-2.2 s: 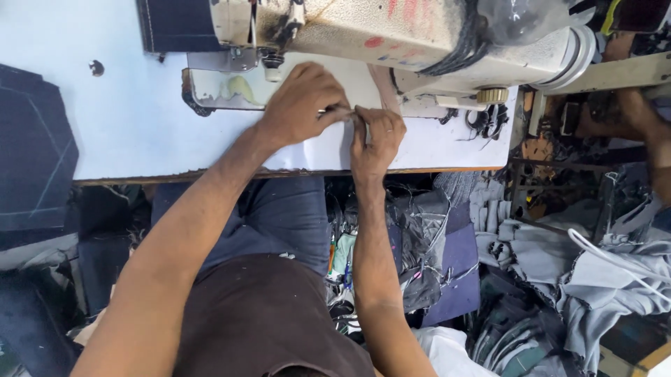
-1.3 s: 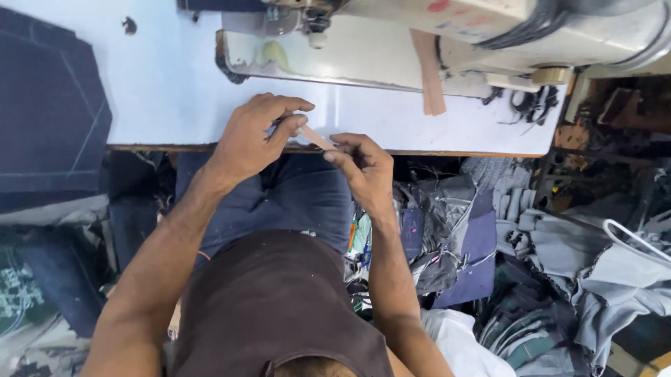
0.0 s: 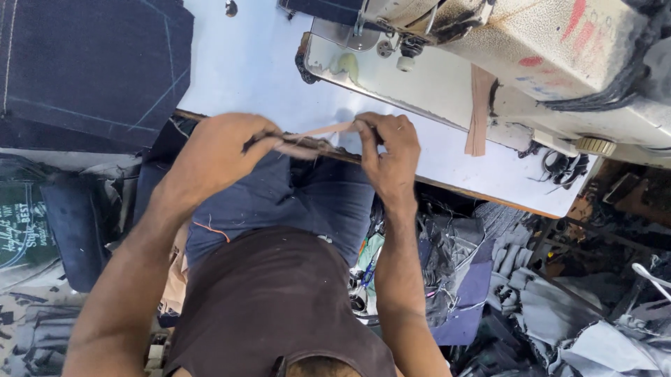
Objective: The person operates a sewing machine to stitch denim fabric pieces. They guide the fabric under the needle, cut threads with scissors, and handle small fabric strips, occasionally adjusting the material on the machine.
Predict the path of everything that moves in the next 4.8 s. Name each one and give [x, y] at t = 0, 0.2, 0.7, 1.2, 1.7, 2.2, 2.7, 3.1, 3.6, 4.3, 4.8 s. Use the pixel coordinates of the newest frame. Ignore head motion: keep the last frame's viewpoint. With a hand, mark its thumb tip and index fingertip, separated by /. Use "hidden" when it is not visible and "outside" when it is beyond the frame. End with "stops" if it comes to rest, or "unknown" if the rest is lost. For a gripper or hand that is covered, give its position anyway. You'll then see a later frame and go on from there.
tan fabric strip: [330, 129] [365, 104] [356, 94] [337, 163] [339, 117] [342, 101] [339, 105] [343, 108] [345, 107] [363, 62] [363, 63]
tan fabric strip: [291, 150] [250, 200] [252, 201] [250, 194] stops
chalk-marked denim pocket piece: [94, 65] [94, 65] [94, 65] [94, 65] [94, 65] [94, 65] [125, 55] [128, 60] [118, 54] [296, 100] [298, 135]
left hand: [275, 144]/[277, 135] [247, 181]/[249, 177] [249, 188]/[238, 177] [337, 133]/[340, 98] [353, 78]/[359, 55] [332, 64]/[336, 41] [47, 36]/outside [50, 44]/[25, 17] [54, 38]/[35, 23] [277, 86]/[264, 39] [316, 55]/[320, 42]
right hand: [359, 124]/[361, 118] [371, 102]/[371, 96] [347, 112]/[348, 104] [339, 152]/[343, 147] [345, 131]/[357, 117] [335, 118]/[347, 86] [326, 122]/[346, 86] [332, 124]/[350, 86] [333, 123]/[349, 88] [340, 137]/[351, 100] [332, 133]/[346, 101]

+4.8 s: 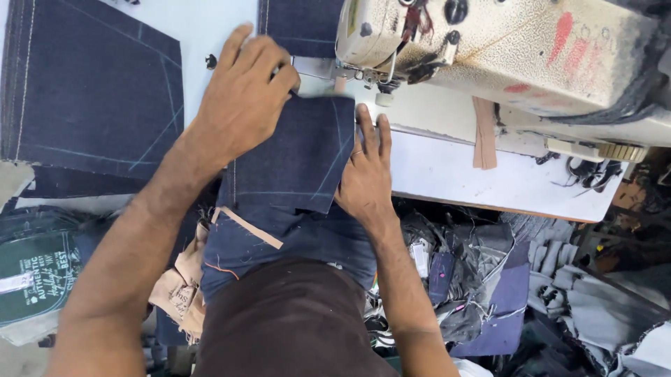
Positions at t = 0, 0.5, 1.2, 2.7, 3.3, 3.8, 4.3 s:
chalk-marked denim pocket piece: [294, 153] [310, 151] [313, 149] [316, 132] [314, 121] [316, 107] [313, 97]
left hand: [287, 87]/[289, 73] [323, 95]/[326, 81] [324, 75]/[326, 69] [326, 117]/[329, 83] [326, 108]/[330, 72] [326, 98]/[331, 69] [313, 165]/[323, 122]
right hand: [318, 163]/[329, 127] [310, 167]/[326, 121] [315, 165]/[327, 129] [353, 126]/[367, 95] [334, 112]/[341, 80] [337, 102]/[346, 71] [335, 139]/[341, 106]

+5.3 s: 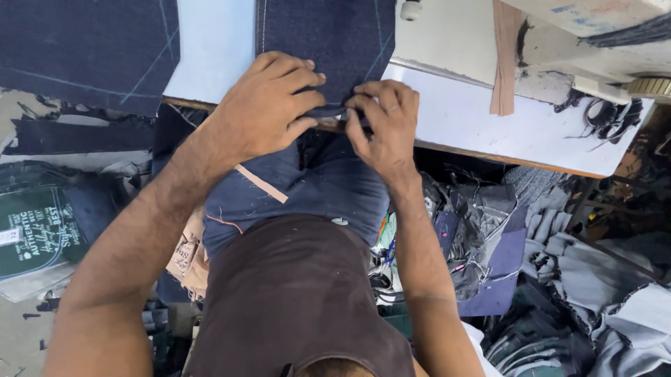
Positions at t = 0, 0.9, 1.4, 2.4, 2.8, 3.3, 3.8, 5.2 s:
chalk-marked denim pocket piece: [325, 44] [334, 46] [332, 56] [325, 45] [319, 33] [313, 1] outside outside
left hand: [311, 125]/[322, 99] [320, 110]/[321, 99] [321, 111]/[318, 100] [316, 124]/[322, 104] [312, 117]/[321, 104] [305, 116]/[318, 103] [310, 84]/[324, 71] outside
right hand: [351, 113]/[353, 103] [328, 142]/[333, 121] [330, 141]/[335, 121] [331, 139]/[337, 119] [332, 132]/[338, 109] [326, 137]/[332, 110] [326, 111]/[339, 80] [344, 14]/[361, 5]

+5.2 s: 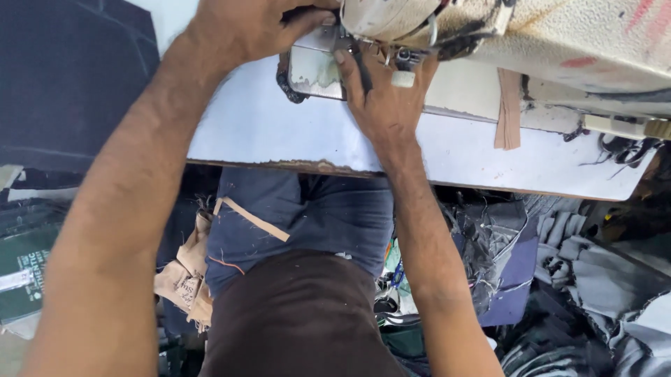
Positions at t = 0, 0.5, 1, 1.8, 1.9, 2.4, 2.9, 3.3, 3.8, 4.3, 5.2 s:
tan fabric strip: [253, 218] [253, 218] [252, 230] [288, 199] [294, 182] [313, 119] [314, 98] [315, 101] [317, 122] [323, 116] hidden
chalk-marked denim pocket piece: [327, 13] hidden hidden outside stops
chalk-marked denim pocket piece: [63, 89] [63, 89] [63, 89] [63, 89] [63, 89] [63, 89] [63, 89] [63, 89] [49, 69] [44, 54] [276, 123]
left hand: [315, 27]/[319, 10] [264, 195]/[272, 189] [233, 229]/[232, 219] [264, 222]/[261, 213] [261, 218]/[267, 203] [299, 179]/[308, 159] [299, 197]/[310, 175] [309, 200]/[315, 177] outside outside [284, 61]/[285, 22]
right hand: [342, 58]/[360, 46] [311, 194]/[312, 188] [269, 231]/[267, 222] [300, 194]/[294, 184] [313, 171]/[306, 157] [320, 93]/[319, 71] [308, 103]/[320, 60] [309, 112]/[323, 63] [307, 116]/[320, 71] [309, 128]/[328, 75] [329, 138]/[337, 93]

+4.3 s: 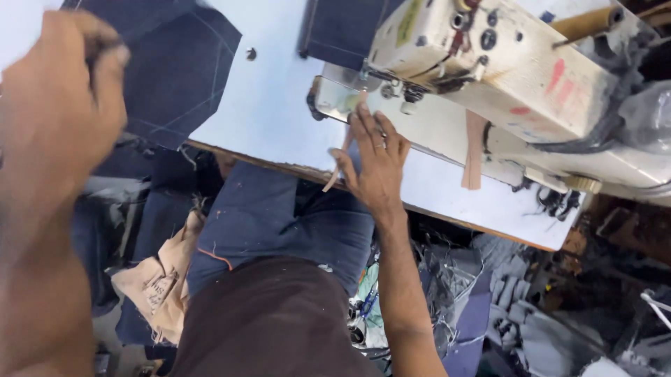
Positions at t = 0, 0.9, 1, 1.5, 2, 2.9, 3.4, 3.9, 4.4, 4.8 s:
chalk-marked denim pocket piece: [168, 58] [305, 145] [306, 146] [336, 147] [332, 148] [329, 152] [331, 142] [334, 134] [336, 128] [336, 119]
left hand: [103, 72]/[96, 63] [326, 99]/[334, 74] [325, 99]/[327, 82] [361, 109]/[361, 99] [351, 98]/[358, 93] [351, 104]/[357, 88] [350, 125]/[359, 101] [350, 123]/[358, 95] [352, 111]/[358, 87] [353, 106]/[358, 84]
right hand: [333, 151]/[355, 115] [344, 164]/[357, 131] [337, 161]/[353, 130] [337, 170]/[352, 141] [344, 162]/[354, 143] [340, 166]/[352, 141] [378, 159]/[388, 136] [357, 130]/[369, 104] [358, 122]/[369, 97] [360, 117]/[370, 91]

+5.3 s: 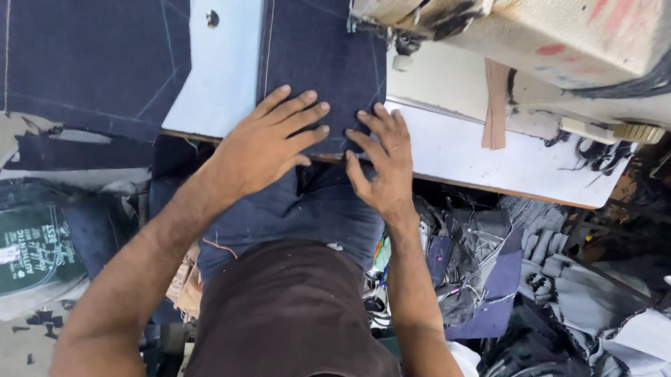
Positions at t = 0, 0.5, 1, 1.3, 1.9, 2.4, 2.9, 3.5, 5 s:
chalk-marked denim pocket piece: [323, 79] [316, 88] [321, 96] [321, 97] [321, 103] [320, 91] [317, 94] [313, 90] [325, 33]
left hand: [304, 168]/[324, 132] [311, 135]/[314, 124] [306, 152]/[313, 143] [312, 150]/[315, 141] [314, 148]/[311, 142] [304, 155]/[311, 143] [309, 167]/[314, 145] [297, 159]/[311, 147] [317, 53]/[322, 42]
right hand: [351, 154]/[349, 135] [354, 158]/[359, 146] [318, 180]/[326, 159] [319, 178]/[326, 157] [321, 176]/[327, 157] [321, 176]/[327, 158] [319, 180]/[334, 159] [317, 176]/[326, 151] [329, 79]/[348, 57]

